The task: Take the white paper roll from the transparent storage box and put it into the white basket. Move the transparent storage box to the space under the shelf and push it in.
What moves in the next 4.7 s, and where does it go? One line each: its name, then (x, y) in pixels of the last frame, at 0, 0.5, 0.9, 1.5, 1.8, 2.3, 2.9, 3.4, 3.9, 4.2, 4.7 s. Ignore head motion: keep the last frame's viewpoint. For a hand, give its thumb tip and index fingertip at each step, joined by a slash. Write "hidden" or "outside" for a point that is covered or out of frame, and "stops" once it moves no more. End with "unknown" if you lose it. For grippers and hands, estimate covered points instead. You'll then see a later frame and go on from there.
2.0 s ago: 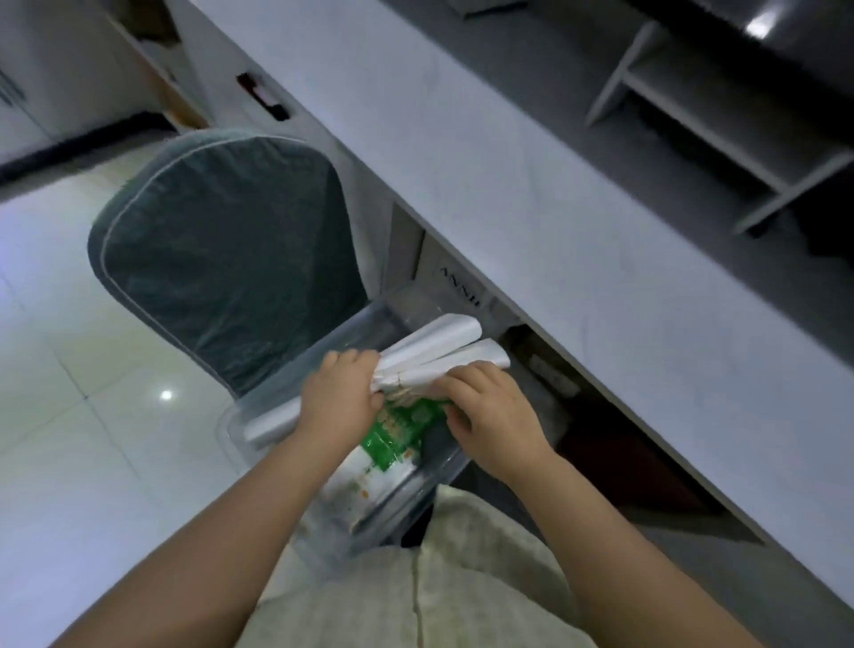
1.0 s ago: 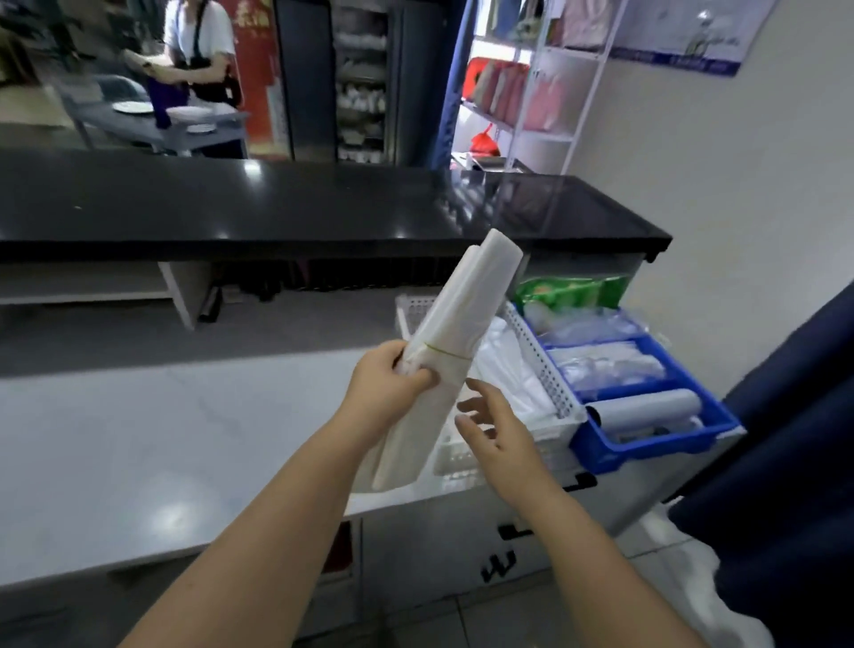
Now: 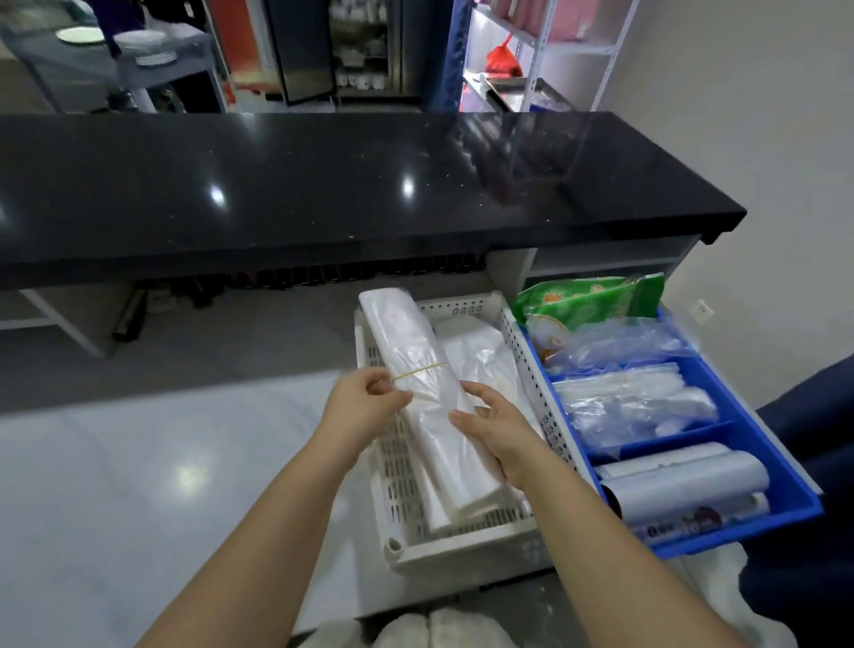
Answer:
white paper roll bundle with rubber band: (430, 401) (407, 420) (408, 422) (408, 422) hidden hidden hidden hidden hidden hidden hidden
left hand: (410, 391)/(402, 378) (377, 419)/(382, 389) (348, 457)/(347, 423) outside unknown
right hand: (448, 418)/(454, 389) (407, 458)/(430, 412) (390, 466)/(386, 429) outside outside outside outside outside outside outside unknown

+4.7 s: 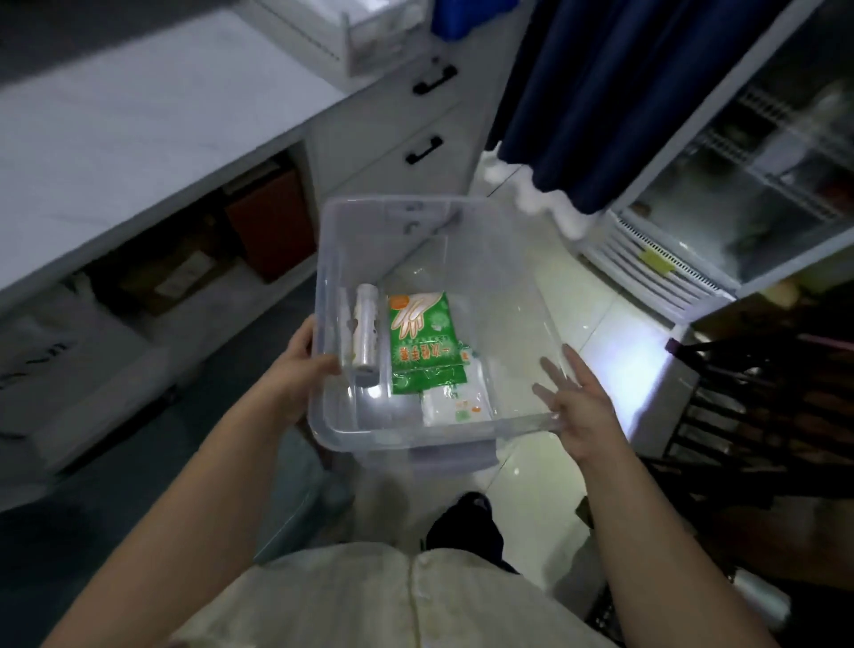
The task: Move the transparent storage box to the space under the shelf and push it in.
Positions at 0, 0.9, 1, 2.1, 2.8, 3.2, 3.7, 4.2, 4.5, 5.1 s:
transparent storage box: (434, 331) (674, 25) outside outside outside outside outside outside outside outside
left hand: (349, 367)/(338, 313) (610, 51)/(611, 6) outside outside outside outside outside outside outside outside
right hand: (548, 403)/(560, 349) (764, 100)/(794, 55) (760, 52)/(788, 11) outside outside outside outside outside outside outside

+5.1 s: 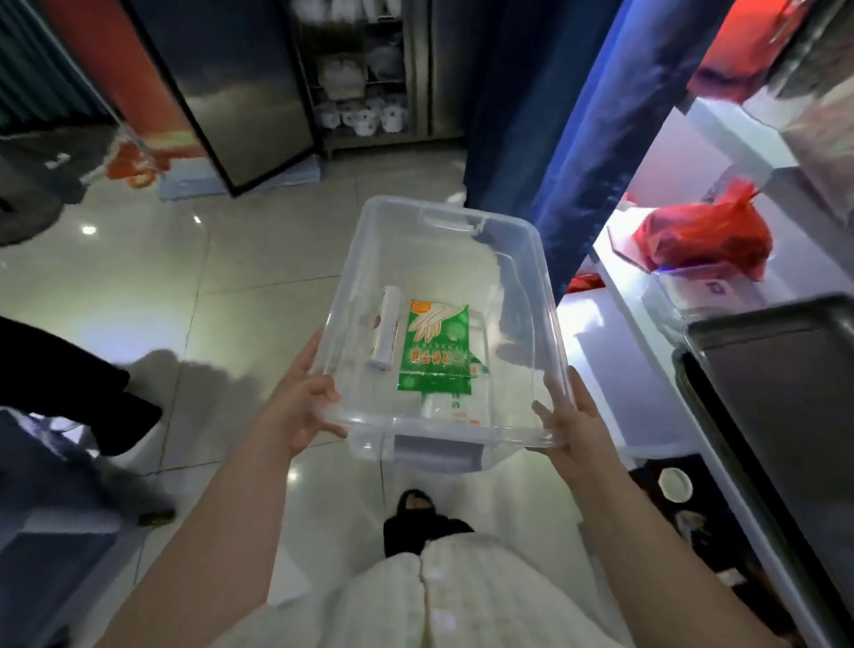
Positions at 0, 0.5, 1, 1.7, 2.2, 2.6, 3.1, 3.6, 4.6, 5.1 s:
transparent storage box: (440, 334) (462, 295) (502, 320) (580, 333) (579, 343) (577, 341) (577, 332) stops
transparent box lid: hidden (649, 427) (649, 427) (649, 427) (649, 427) (649, 427) (649, 427) (649, 427) (629, 406) (604, 396)
left hand: (335, 404)/(339, 329) (369, 283)/(392, 250) (426, 271)/(462, 258) (513, 285)/(542, 276) (528, 290)/(538, 295) (536, 286)/(538, 295) (535, 287)/(536, 280) (650, 417)/(663, 422) unknown
right hand: (545, 410)/(563, 370) (502, 375)/(535, 351) (484, 393)/(525, 396) (559, 386)/(598, 393) (550, 390)/(562, 397) (551, 387)/(565, 390) (560, 397)/(570, 407) (595, 475)/(595, 469) (590, 447)/(597, 451) (572, 463)/(578, 470)

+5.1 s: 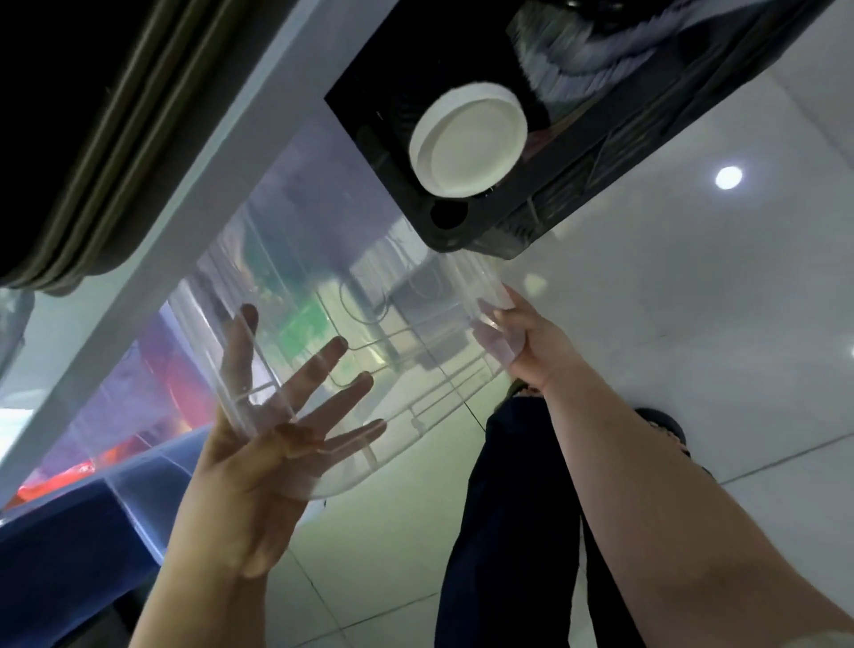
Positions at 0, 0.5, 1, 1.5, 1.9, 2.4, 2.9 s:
transparent storage box: (220, 414) (220, 414) (220, 414) (220, 414) (220, 414) (190, 453) (226, 417)
transparent box lid: (334, 301) (323, 345) (276, 384) (190, 445) (201, 435) (137, 480) (185, 437)
right hand: (490, 319)/(493, 290) (506, 380)/(510, 325) (468, 437)/(482, 356) (319, 460)/(324, 390) (349, 455)/(352, 441) (266, 510)/(275, 446) (298, 514)/(235, 499)

